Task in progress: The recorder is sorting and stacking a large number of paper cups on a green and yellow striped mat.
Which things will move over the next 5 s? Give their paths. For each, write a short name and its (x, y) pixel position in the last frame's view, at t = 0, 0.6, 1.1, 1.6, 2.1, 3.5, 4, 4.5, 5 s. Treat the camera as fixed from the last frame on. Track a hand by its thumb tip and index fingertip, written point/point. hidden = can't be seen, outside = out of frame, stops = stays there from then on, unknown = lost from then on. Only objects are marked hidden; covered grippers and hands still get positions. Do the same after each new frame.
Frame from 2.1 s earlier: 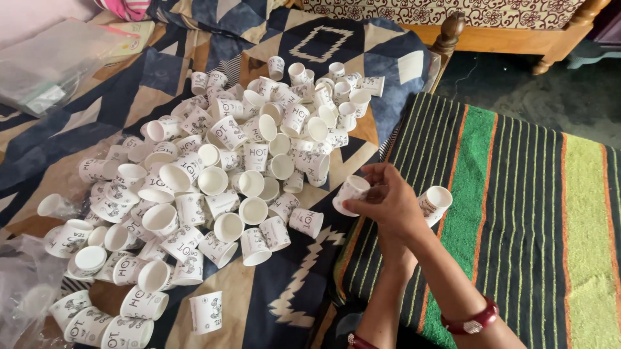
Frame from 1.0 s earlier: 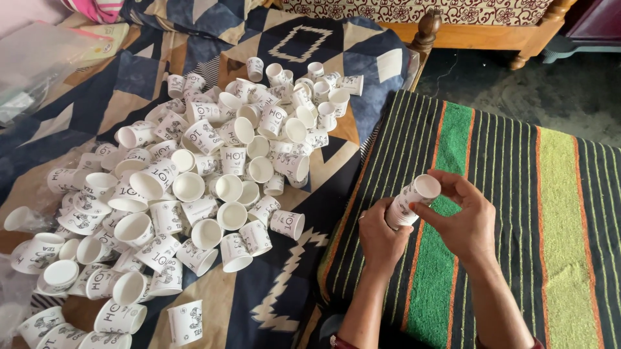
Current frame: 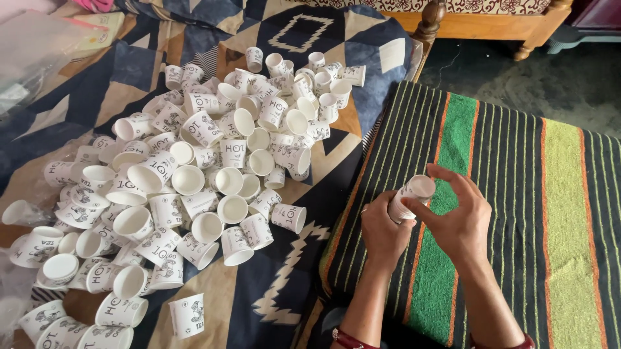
stack of nested paper cups: (405, 206) (407, 196) (407, 197) (414, 187) (401, 202) (406, 198) (396, 195) (393, 197) (392, 202)
white printed paper cup: (288, 217) (288, 217) (291, 214) (357, 186) (422, 178) hidden hidden hidden hidden
white printed paper cup: (294, 159) (294, 159) (294, 159) (294, 159) (294, 159) (294, 159) (279, 154) (293, 147) (397, 163)
left hand: (413, 219)/(399, 196) (407, 216)/(390, 192) (408, 220)/(392, 196) (394, 198)/(382, 184) (407, 222)/(391, 198) (385, 203)/(382, 207) (372, 205)/(360, 204) (389, 206)/(366, 199) (394, 225)/(377, 198)
right hand: (404, 202)/(430, 170) (279, 231)/(292, 200) (287, 229)/(298, 198) (348, 207)/(367, 170) (410, 194)/(440, 170) (302, 189)/(318, 152) (262, 175)/(273, 137) (270, 167)/(286, 128) (374, 184)/(399, 147)

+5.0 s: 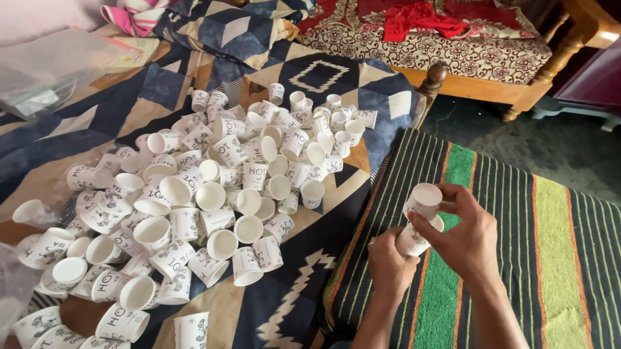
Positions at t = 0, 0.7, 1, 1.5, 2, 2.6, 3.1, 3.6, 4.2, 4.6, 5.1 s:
white printed paper cup: (422, 203) (445, 218) (441, 222) (438, 224) (434, 225) hidden hidden hidden hidden hidden hidden
white printed paper cup: (312, 193) (312, 193) (312, 193) (312, 193) (312, 193) (314, 191) (323, 192) (323, 209) (413, 213) (437, 212) (427, 223)
right hand: (412, 218)/(435, 189) (434, 230)/(458, 208) (429, 235)/(452, 212) (427, 237)/(450, 214) (423, 237)/(449, 212) (308, 202)/(324, 175) (313, 201)/(327, 175) (328, 225)/(332, 198) (409, 228)/(435, 201) (434, 228)/(465, 206) (425, 239)/(449, 217)

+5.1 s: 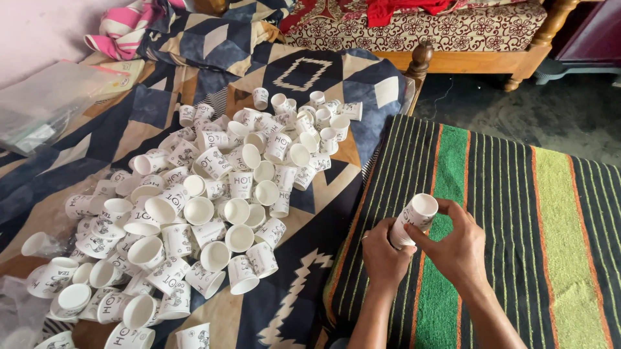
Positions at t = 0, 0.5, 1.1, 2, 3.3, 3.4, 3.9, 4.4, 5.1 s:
white printed paper cup: (299, 155) (299, 155) (289, 145) (359, 170) (431, 213) (430, 213) (430, 214) hidden hidden
left hand: (416, 246)/(399, 223) (389, 245)/(382, 219) (308, 162)/(299, 142) (370, 185)/(348, 160) (435, 229)/(422, 200) (436, 230)/(421, 201) (436, 232)/(421, 203) (391, 207)/(363, 186) (301, 191)/(290, 183)
right hand: (410, 230)/(433, 204) (400, 251)/(433, 218) (399, 254)/(431, 223) (399, 251)/(423, 226) (404, 250)/(426, 230) (404, 250)/(426, 230) (405, 249)/(428, 230) (403, 252)/(426, 233) (402, 254)/(424, 235)

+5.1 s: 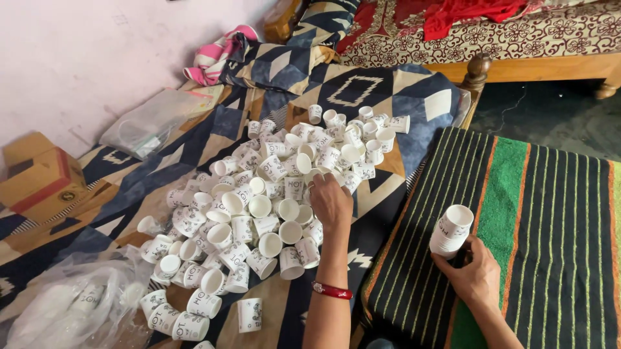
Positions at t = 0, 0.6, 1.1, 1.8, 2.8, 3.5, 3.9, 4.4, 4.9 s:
white printed paper cup: (321, 178) (369, 193) (439, 196) (462, 213) hidden hidden hidden hidden hidden
white printed paper cup: (350, 181) (350, 181) (350, 181) (350, 181) (342, 180) (352, 182) (381, 189) (433, 196) (457, 208)
left hand: (340, 188)/(330, 181) (381, 200)/(357, 185) (449, 210)/(423, 189) (470, 227)/(450, 196) (377, 194)/(360, 176) (354, 192)/(347, 184) (390, 195)/(371, 179) (441, 206)/(421, 181) (464, 221)/(451, 186)

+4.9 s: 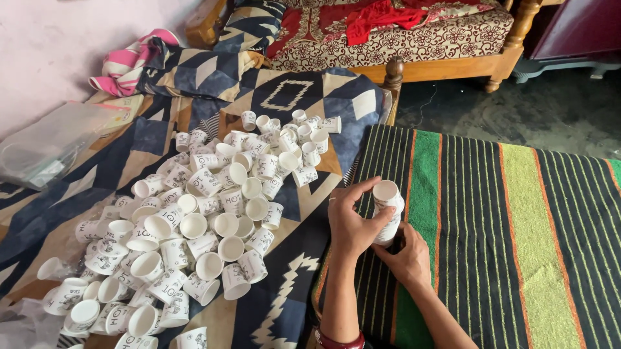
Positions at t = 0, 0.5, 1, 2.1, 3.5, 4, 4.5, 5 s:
white printed paper cup: (305, 176) (305, 176) (305, 176) (295, 173) (382, 197) (386, 209) hidden hidden
left hand: (391, 210)/(377, 179) (393, 217)/(386, 188) (394, 220)/(381, 189) (313, 188)/(307, 175) (388, 208)/(371, 182) (393, 221)/(380, 192) (383, 214)/(365, 189) (321, 182)/(295, 171)

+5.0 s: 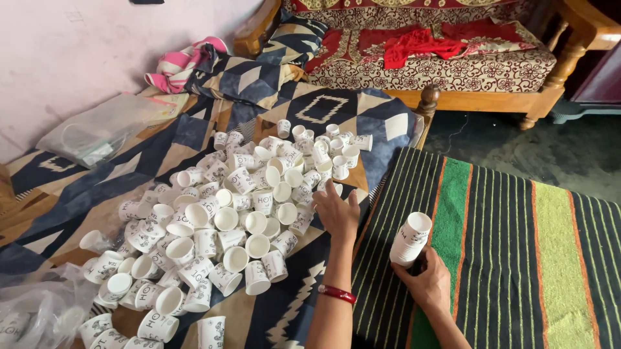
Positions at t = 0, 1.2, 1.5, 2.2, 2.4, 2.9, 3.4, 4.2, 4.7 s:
stack of nested paper cups: (410, 240) (410, 240) (410, 240) (416, 251) (416, 251) (402, 248) (404, 237) (409, 227) (431, 221)
white printed paper cup: (332, 188) (332, 191) (338, 190) (401, 190) (436, 206) (410, 219) hidden hidden hidden
white printed paper cup: (340, 168) (340, 168) (340, 168) (340, 168) (340, 168) (340, 168) (340, 168) (342, 168) (351, 175)
left hand: (353, 194)/(329, 181) (349, 189)/(334, 188) (343, 198)/(335, 189) (387, 203)/(383, 202) (414, 215)/(409, 212) (417, 263)/(388, 234) (415, 254)/(394, 234) (403, 238)/(385, 229) (423, 244)/(407, 238)
right hand: (395, 266)/(416, 250) (394, 266)/(416, 250) (395, 267)/(416, 251) (460, 241)/(477, 218) (451, 201)/(450, 177) (410, 226)/(421, 198) (380, 216)/(394, 191) (338, 179)/(343, 164) (347, 186)/(360, 161)

